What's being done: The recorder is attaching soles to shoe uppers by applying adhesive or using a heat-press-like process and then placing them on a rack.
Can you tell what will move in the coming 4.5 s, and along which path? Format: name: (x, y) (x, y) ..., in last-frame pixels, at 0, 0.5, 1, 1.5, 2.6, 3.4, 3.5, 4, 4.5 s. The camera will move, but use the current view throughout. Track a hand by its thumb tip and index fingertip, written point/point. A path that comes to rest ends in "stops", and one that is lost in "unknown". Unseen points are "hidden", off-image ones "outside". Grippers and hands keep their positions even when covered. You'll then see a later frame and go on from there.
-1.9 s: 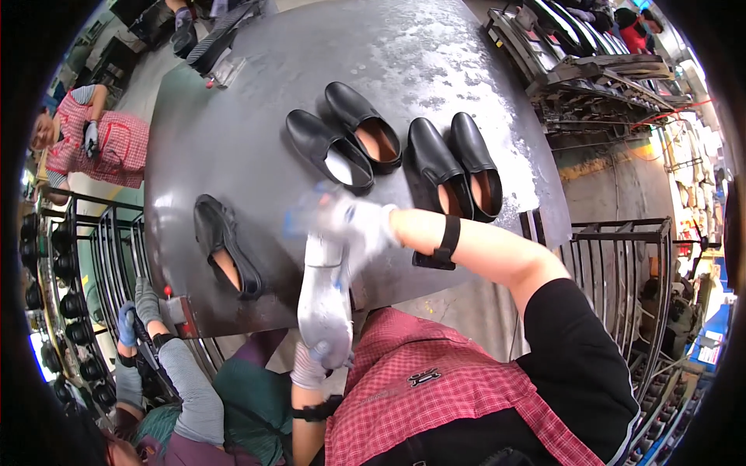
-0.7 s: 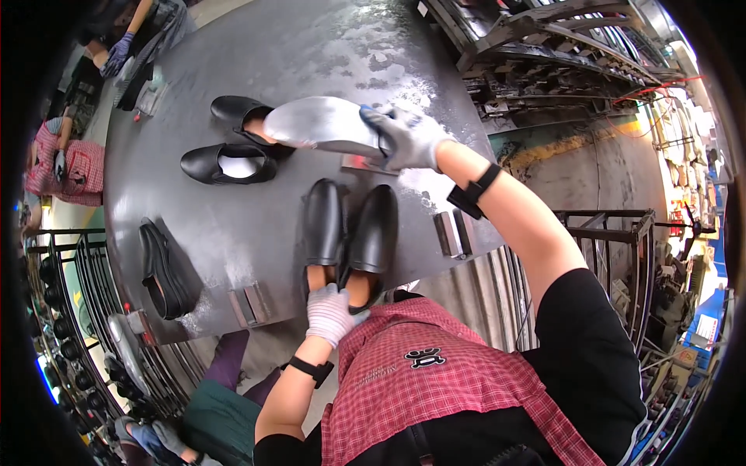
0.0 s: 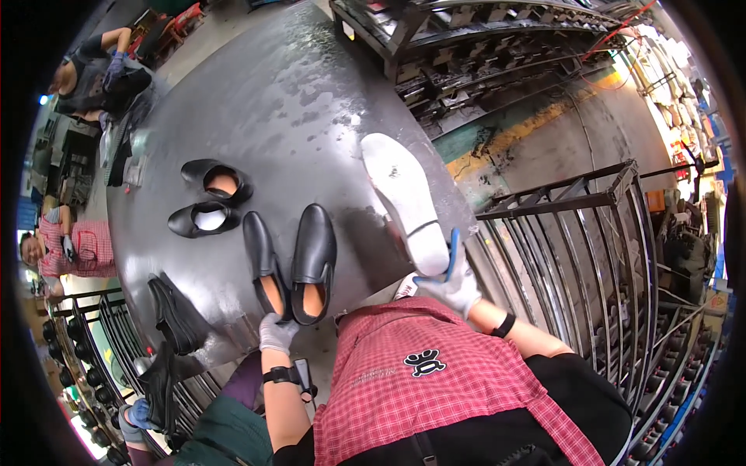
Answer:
silver metal shoe last: (404, 204) (401, 204) (380, 176) hidden hidden hidden hidden hidden hidden
black shoe upper with tan insole: (265, 263) (298, 180) (342, 129) (395, 156) (408, 193) (293, 48) stops
black shoe upper with tan insole: (312, 262) (312, 262) (312, 262) (312, 262) (312, 262) (312, 262) (345, 243) (334, 256) (323, 210)
silver metal shoe last: hidden hidden hidden hidden (193, 226) (280, 179) (312, 169) (394, 196) (403, 206)
left hand: (276, 308)/(283, 304) (268, 223)/(275, 218) (342, 146)/(317, 120) (449, 207)/(445, 204) (233, 217)/(236, 217) (310, 199)/(314, 190) (327, 224)/(319, 210) (307, 300)/(300, 298) (284, 239)/(286, 237)
right hand: (415, 279)/(453, 229) (423, 270)/(429, 258) (380, 170)/(386, 164) (436, 254)/(452, 228) (433, 277)/(456, 243) (348, 207)/(318, 170) (379, 209)/(356, 161) (415, 264)/(436, 210) (428, 275)/(438, 257)

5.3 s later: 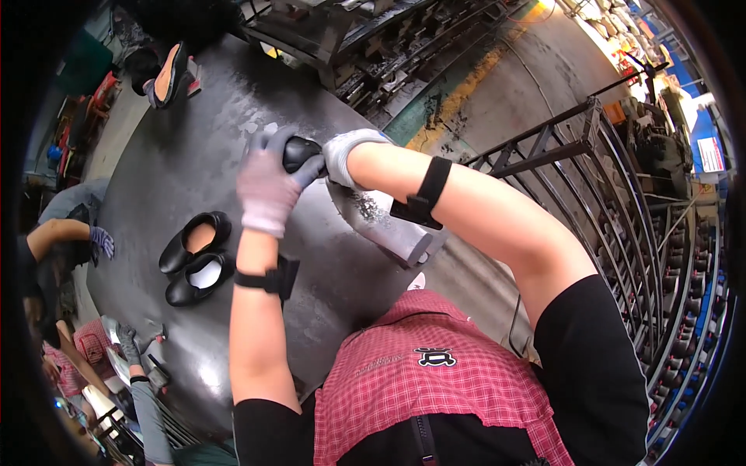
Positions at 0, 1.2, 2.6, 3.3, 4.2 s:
black shoe upper with tan insole: (298, 155) (380, 221) (162, 86) stops
silver metal shoe last: hidden hidden (191, 403) (293, 218) (382, 209)
black shoe upper with white insole: (199, 278) (199, 278) (199, 278) (199, 278) (277, 306)
left hand: (315, 161)/(290, 139) (386, 254)/(377, 230) (183, 410)/(184, 396) (248, 267)/(222, 259) (307, 342)/(304, 336)
right hand: (339, 186)/(346, 177) (438, 264)/(436, 238) (358, 248)/(340, 234) (352, 228)/(311, 193) (424, 276)/(423, 258)

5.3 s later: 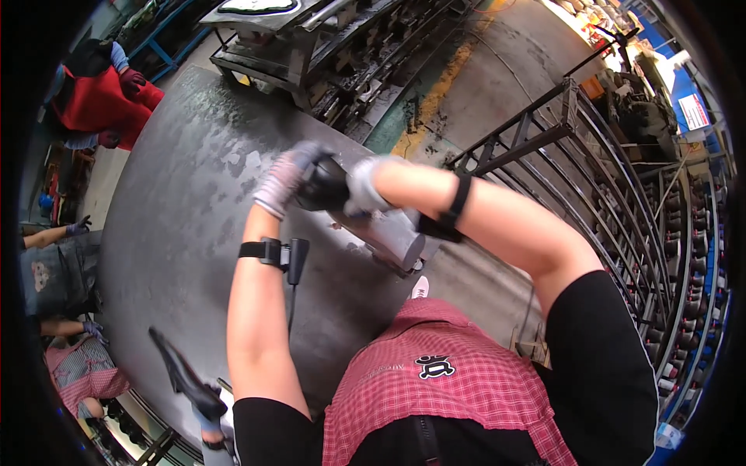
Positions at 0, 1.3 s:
black shoe upper with white insole: (322, 184) (377, 216)
left hand: (321, 148)/(330, 154) (347, 187)/(351, 185)
right hand: (357, 210)/(368, 205) (420, 283)/(413, 243)

